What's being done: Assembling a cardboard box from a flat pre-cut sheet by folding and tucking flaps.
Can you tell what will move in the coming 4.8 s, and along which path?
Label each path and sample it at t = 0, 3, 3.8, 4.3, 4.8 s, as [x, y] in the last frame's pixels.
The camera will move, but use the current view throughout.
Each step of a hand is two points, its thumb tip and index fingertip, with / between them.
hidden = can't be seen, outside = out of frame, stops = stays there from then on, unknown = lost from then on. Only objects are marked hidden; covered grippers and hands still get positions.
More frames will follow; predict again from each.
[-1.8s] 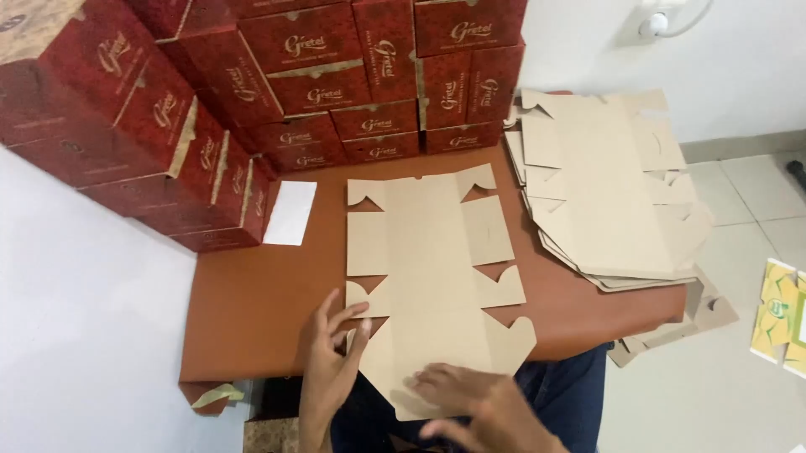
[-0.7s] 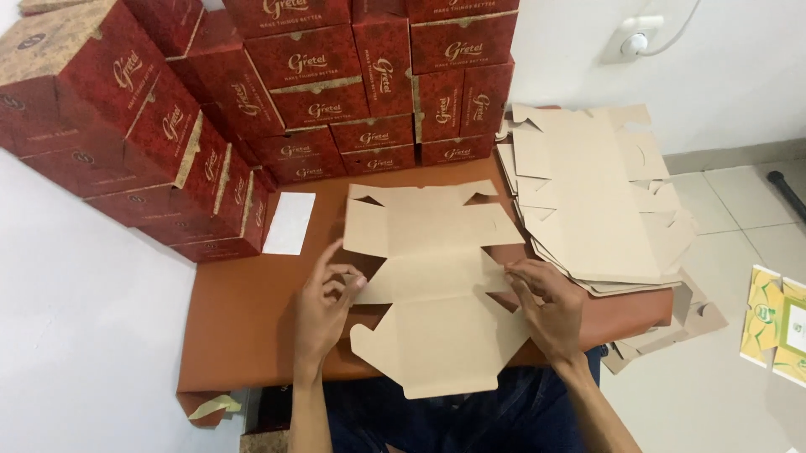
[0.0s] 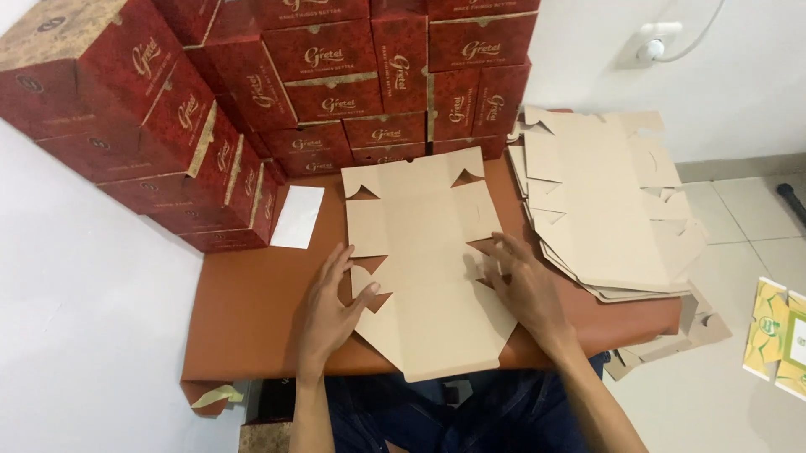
left hand: [379, 282]/[352, 246] [281, 382]/[260, 383] [299, 361]/[264, 363] [287, 355]/[256, 352] [280, 368]/[245, 366]

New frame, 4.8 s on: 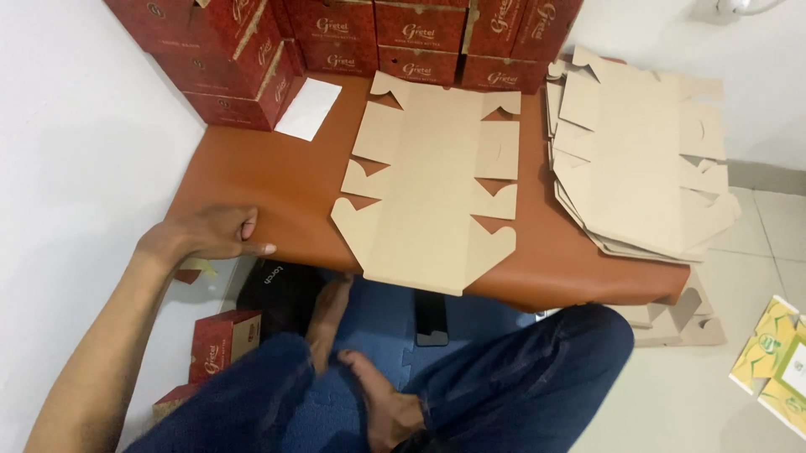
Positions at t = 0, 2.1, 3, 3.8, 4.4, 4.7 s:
left hand: [268, 251]/[234, 239] [375, 190]/[379, 165] [318, 145]/[308, 113] [324, 148]/[310, 119] [371, 238]/[350, 212] [377, 243]/[346, 202]

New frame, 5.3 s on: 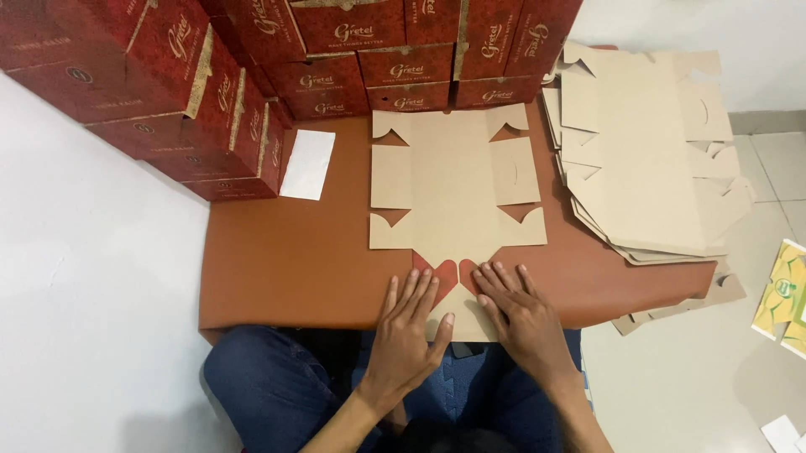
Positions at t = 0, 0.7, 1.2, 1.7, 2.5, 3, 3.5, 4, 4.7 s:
left hand: [449, 322]/[435, 277] [441, 311]/[432, 262] [453, 320]/[446, 276] [415, 296]/[408, 252] [442, 321]/[432, 294] [439, 318]/[431, 294] [433, 309]/[429, 295] [386, 269]/[361, 239] [440, 277]/[423, 229]
right hand: [479, 300]/[478, 273] [479, 308]/[477, 277] [477, 312]/[474, 276] [526, 291]/[527, 257] [480, 316]/[493, 301] [507, 258]/[545, 218] [490, 254]/[488, 220] [489, 255]/[481, 227] [490, 251]/[479, 228]

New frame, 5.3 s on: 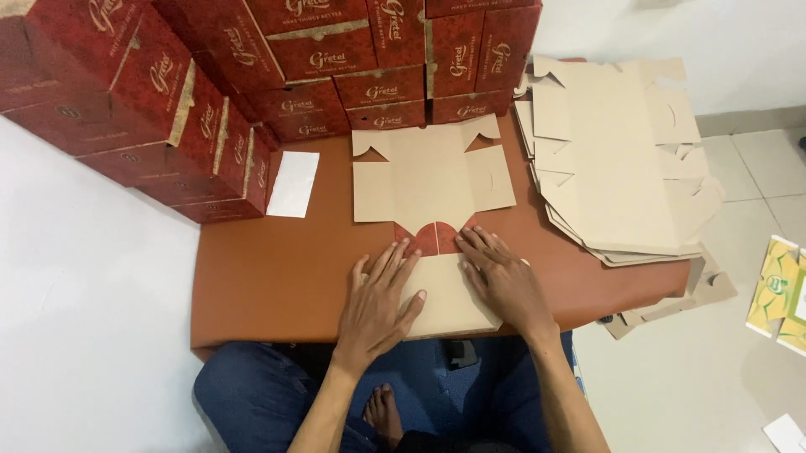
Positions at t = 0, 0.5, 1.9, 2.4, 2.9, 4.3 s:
die-cut cardboard box sheet, tan with red printed side: [436, 229] [436, 229] [432, 244] [421, 209] stops
left hand: [426, 292]/[423, 251] [400, 275]/[381, 247] [356, 266]/[353, 246] [372, 226]/[347, 182] [396, 234]/[371, 200] [398, 233]/[359, 184]
right hand: [466, 263]/[459, 244] [496, 249]/[509, 222] [489, 235]/[500, 217] [456, 185]/[463, 156] [424, 222]/[434, 180] [447, 230]/[446, 154]

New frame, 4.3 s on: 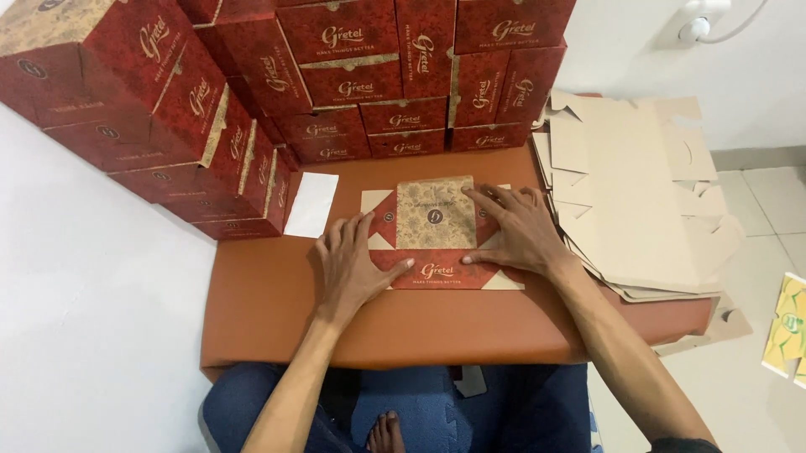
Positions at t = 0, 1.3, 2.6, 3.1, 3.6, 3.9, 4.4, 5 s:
die-cut cardboard box sheet, tan with red printed side: [436, 242] [437, 256] [441, 253] [440, 254] [451, 282] [432, 263] [433, 274] [436, 262]
left hand: [413, 264]/[377, 213] [403, 283]/[406, 269] [427, 282]/[393, 227] [422, 284]/[427, 252] [382, 291]/[425, 286] [420, 296]/[410, 263] [405, 275]/[423, 251] [382, 243]/[381, 214]
right hand: [462, 263]/[464, 189] [483, 264]/[461, 258] [468, 210]/[484, 180] [469, 217]/[489, 180] [461, 249]/[441, 234] [453, 265]/[443, 247] [455, 259]/[444, 238] [470, 223]/[464, 192]

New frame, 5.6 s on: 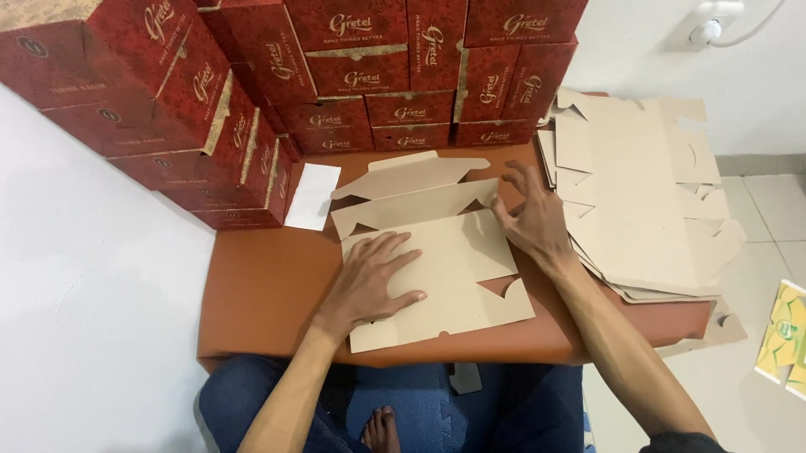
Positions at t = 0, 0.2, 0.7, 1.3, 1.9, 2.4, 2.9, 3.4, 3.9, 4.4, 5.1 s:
left hand: [420, 296]/[418, 256] [420, 296]/[419, 257] [414, 304]/[418, 261] [416, 303]/[417, 259] [370, 245]/[372, 230] [373, 255]/[372, 230] [409, 281]/[410, 257] [405, 294]/[410, 259] [409, 303]/[414, 241] [392, 298]/[395, 230] [360, 357]/[376, 277]
right hand: [498, 199]/[506, 165] [504, 195]/[511, 165] [496, 201]/[510, 158] [462, 235]/[461, 222] [441, 261]/[442, 250] [443, 264]/[442, 252] [443, 266]/[446, 251] [450, 258]/[447, 248] [513, 322]/[531, 283] [443, 346]/[446, 322] [449, 329]/[466, 288]

